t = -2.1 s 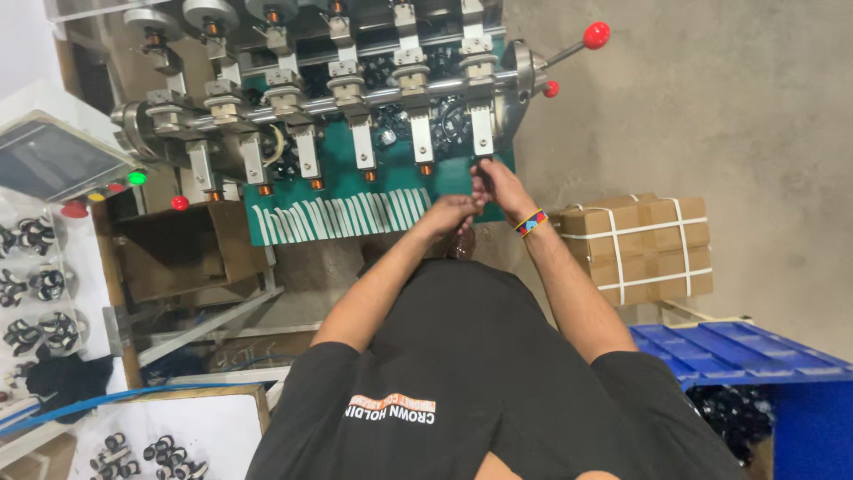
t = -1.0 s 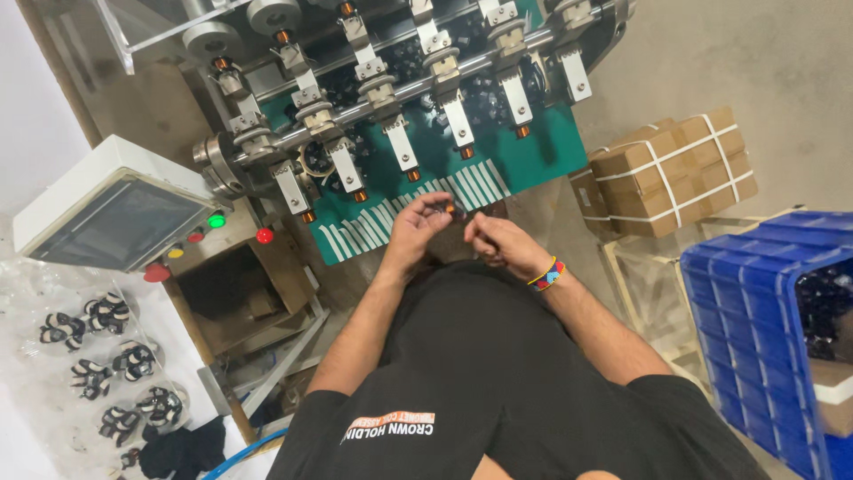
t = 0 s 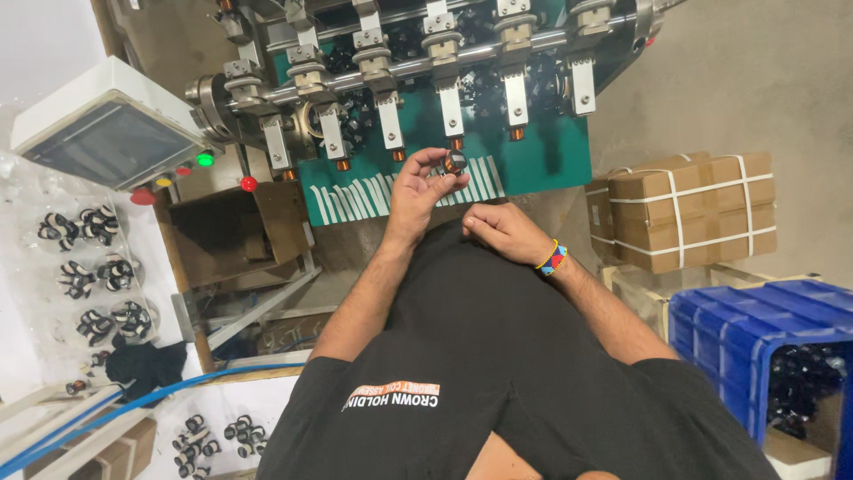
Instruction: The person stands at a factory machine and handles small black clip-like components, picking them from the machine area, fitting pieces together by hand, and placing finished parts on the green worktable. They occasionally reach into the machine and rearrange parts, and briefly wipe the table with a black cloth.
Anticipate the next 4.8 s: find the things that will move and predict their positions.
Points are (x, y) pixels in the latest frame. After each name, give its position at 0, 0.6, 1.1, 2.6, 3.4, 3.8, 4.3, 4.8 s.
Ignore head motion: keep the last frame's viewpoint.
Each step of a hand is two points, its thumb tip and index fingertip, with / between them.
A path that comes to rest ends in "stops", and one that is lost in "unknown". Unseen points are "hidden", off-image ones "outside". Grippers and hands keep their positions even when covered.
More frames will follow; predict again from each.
black bobbin with copper coil: (454, 163) (444, 208) (462, 186) (447, 204) (532, 160) stops
black bobbin with copper coil: (517, 133) (517, 133) (517, 133) (517, 133) (517, 133) (517, 133) (455, 206) (436, 213)
white tape strip: (496, 176) (484, 197) (474, 217) (448, 204) (532, 160) stops
left hand: (449, 176)/(444, 152) (449, 218)/(435, 201) (460, 204)/(459, 166) (447, 222)/(437, 165) (493, 136)/(499, 120) (517, 156)/(520, 162) (453, 223)/(460, 193) (435, 220)/(447, 205)
right hand: (468, 221)/(470, 235) (484, 155)/(483, 153) (465, 186)/(464, 169) (458, 199)/(456, 190) (532, 168)/(533, 152) (521, 142)/(505, 145) (473, 191)/(477, 226) (458, 201)/(461, 209)

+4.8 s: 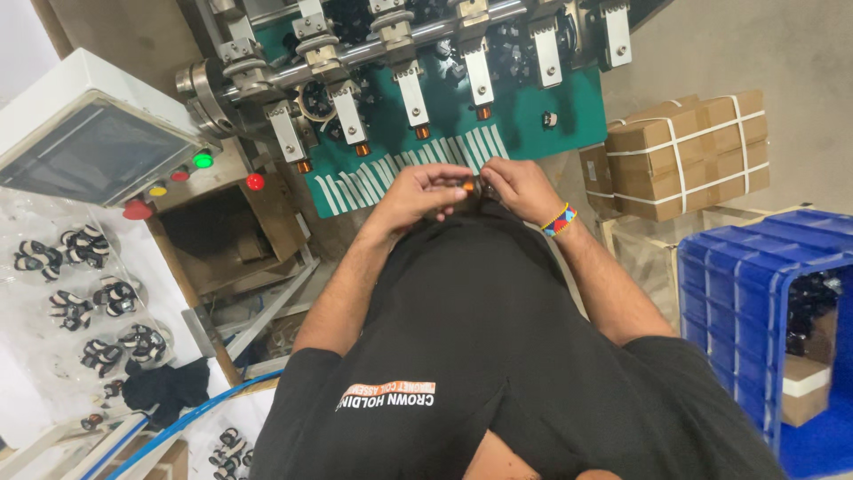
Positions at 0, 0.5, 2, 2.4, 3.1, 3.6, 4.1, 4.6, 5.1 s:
black bobbin with copper coil: (471, 187) (498, 145) (474, 146) (369, 175) stops
black bobbin with copper coil: (484, 113) (484, 113) (484, 113) (484, 113) (484, 113) (484, 113) (477, 122) (461, 182) (482, 186)
left hand: (460, 194)/(469, 176) (482, 157)/(484, 143) (460, 152)/(464, 148) (458, 147)/(458, 147) (467, 167)/(476, 143) (443, 131)/(444, 140) (467, 150)/(456, 133) (458, 193)/(462, 168) (468, 196)/(470, 171)
right hand: (484, 171)/(487, 179) (503, 160)/(501, 166) (493, 142)/(492, 141) (483, 149)/(483, 149) (515, 152)/(515, 133) (512, 165)/(506, 158) (473, 112)/(467, 135) (474, 159)/(480, 195) (487, 167)/(488, 167)

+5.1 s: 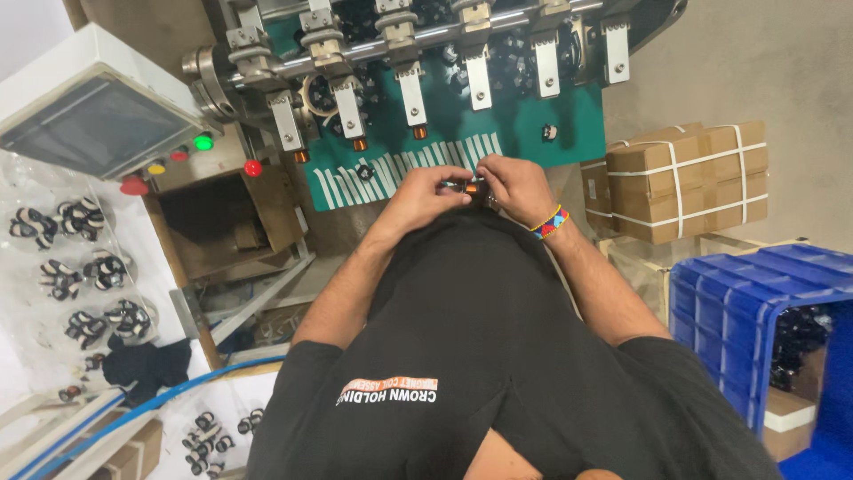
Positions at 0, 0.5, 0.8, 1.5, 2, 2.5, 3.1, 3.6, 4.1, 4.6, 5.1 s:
black bobbin with copper coil: (473, 187) (491, 151) (454, 172) (455, 166) (455, 160) (476, 171) (510, 174) (554, 145) (549, 138) stops
black bobbin with copper coil: (420, 132) (420, 132) (420, 132) (420, 132) (420, 132) (420, 132) (420, 132) (420, 132) (420, 132) (435, 188) (460, 147)
white tape strip: (496, 144) (496, 144) (496, 144) (472, 198) (465, 173) (483, 171) (527, 154) (554, 145) (549, 137) stops
left hand: (463, 199)/(467, 175) (480, 164)/(473, 148) (451, 186)/(439, 167) (456, 183)/(453, 142) (448, 170)/(452, 148) (475, 187)/(474, 139) (501, 179)/(481, 148) (413, 98)/(397, 92) (427, 135)/(427, 141) (432, 199)/(438, 171) (456, 162)/(449, 137)
right hand: (483, 171)/(484, 171) (488, 191)/(486, 190) (489, 147)/(489, 131) (464, 163)/(462, 148) (481, 189)/(480, 188) (502, 152)/(500, 139) (519, 190)/(512, 162) (547, 143)/(551, 136) (446, 145)/(438, 132) (451, 172)/(456, 199) (479, 191)/(478, 206)

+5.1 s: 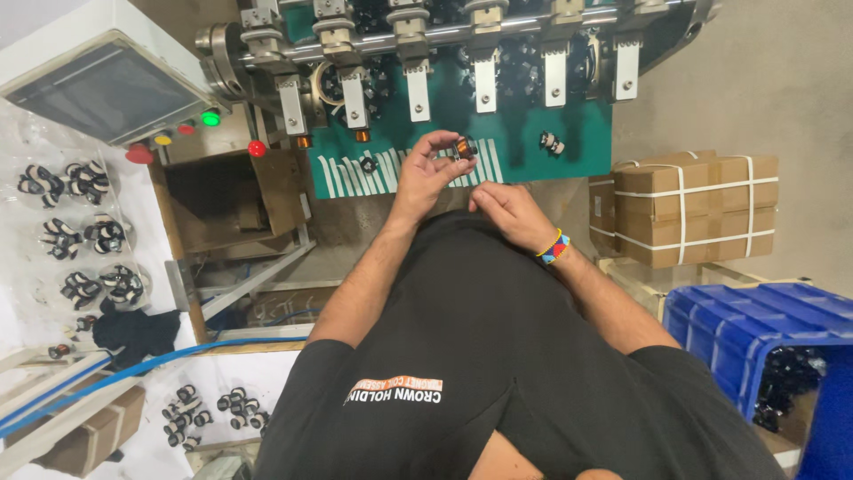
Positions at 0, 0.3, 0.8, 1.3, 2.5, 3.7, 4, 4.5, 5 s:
black bobbin with copper coil: (464, 148) (473, 148) (441, 180) (452, 182) (487, 199) (522, 142) stops
black bobbin with copper coil: (361, 135) (361, 135) (361, 135) (361, 135) (361, 135) (383, 177) (406, 184) (444, 165) (435, 187)
white tape strip: (494, 160) (494, 160) (494, 160) (467, 207) hidden (522, 147) stops
left hand: (459, 163)/(455, 138) (467, 161)/(460, 145) (444, 195)/(431, 173) (451, 194)/(457, 165) (484, 194)/(478, 172) (377, 191)/(374, 167) (419, 194)/(423, 170) (441, 177)/(434, 163) (442, 201)/(428, 184)
right hand: (478, 193)/(476, 209) (482, 195)/(474, 204) (476, 149)/(477, 147) (466, 181)/(471, 152) (496, 215)/(487, 186) (408, 166)/(409, 195) (431, 169)/(436, 202) (491, 169)/(490, 152) (470, 148)/(469, 145)

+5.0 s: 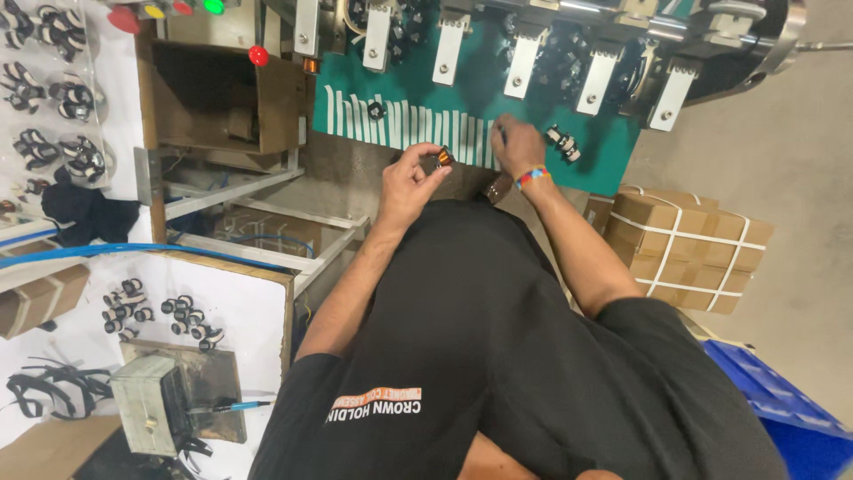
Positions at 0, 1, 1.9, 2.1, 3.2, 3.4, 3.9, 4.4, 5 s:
black bobbin with copper coil: (443, 157) (441, 141) (483, 174) (512, 169) (547, 143) stops
black bobbin with copper coil: (311, 64) (311, 64) (311, 64) (311, 64) (336, 109) (369, 138) (462, 115) (442, 148) (454, 149)
white tape strip: (489, 144) (461, 153) hidden hidden (547, 143) stops
white tape strip: (478, 143) (478, 143) (478, 143) (478, 143) (478, 143) (478, 143) (478, 143) (472, 159) (462, 182)
left hand: (445, 172)/(436, 149) (434, 143)/(450, 137) (481, 171)/(484, 150) (458, 148)/(448, 134) (335, 126)/(329, 105) (382, 156)/(392, 129) (453, 124)/(459, 110) (442, 162)/(435, 138) (453, 159)/(463, 133)
right hand: (490, 125)/(491, 122) (467, 147)/(464, 142) (488, 186)/(489, 165) (510, 168)/(514, 156) (378, 109)/(371, 137) (412, 126)/(411, 163) (443, 172)/(438, 184) (476, 129)/(478, 126) (468, 162)/(481, 143)

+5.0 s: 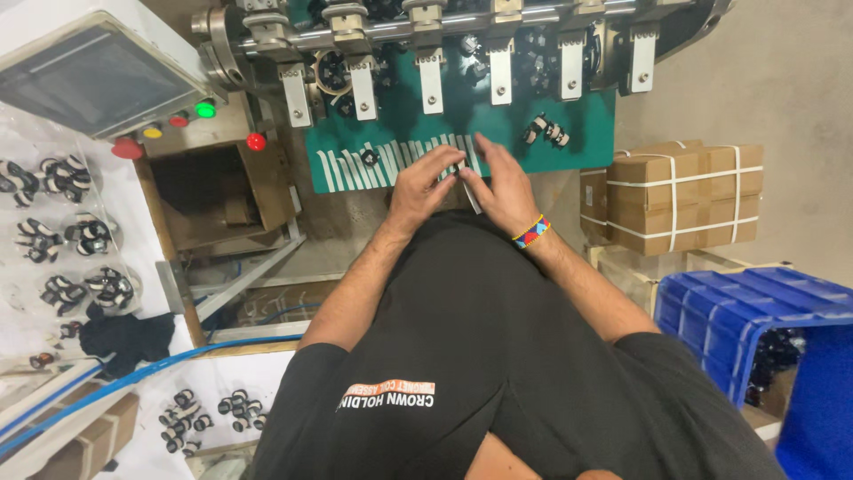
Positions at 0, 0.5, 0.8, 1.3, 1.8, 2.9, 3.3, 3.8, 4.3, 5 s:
black bobbin with copper coil: (456, 167) (448, 176) (454, 179) (509, 173) (553, 142) stops
white tape strip: (471, 195) (460, 186) (457, 180) (509, 174) (555, 142) stops
bunch of empty black bobbins: hidden hidden hidden hidden hidden hidden (483, 158) (473, 159) (520, 162) (512, 163)
empty black bobbin: hidden hidden hidden hidden hidden hidden hidden hidden (545, 141) (590, 116)
left hand: (453, 177)/(456, 150) (432, 181)/(445, 172) (446, 198)/(454, 150) (501, 171)/(495, 164) (518, 105)/(513, 37) (496, 88)/(493, 73) (496, 155)/(504, 148) (491, 136)/(496, 147) (532, 137)/(535, 151) (524, 153)/(522, 141)
right hand: (468, 175)/(473, 155) (465, 175)/(464, 170) (479, 169)/(478, 159) (511, 185)/(514, 173) (540, 190)/(550, 185) (550, 259)/(547, 255) (495, 150)/(503, 133) (496, 154)/(506, 120) (548, 152)/(546, 139) (604, 111)/(582, 122)

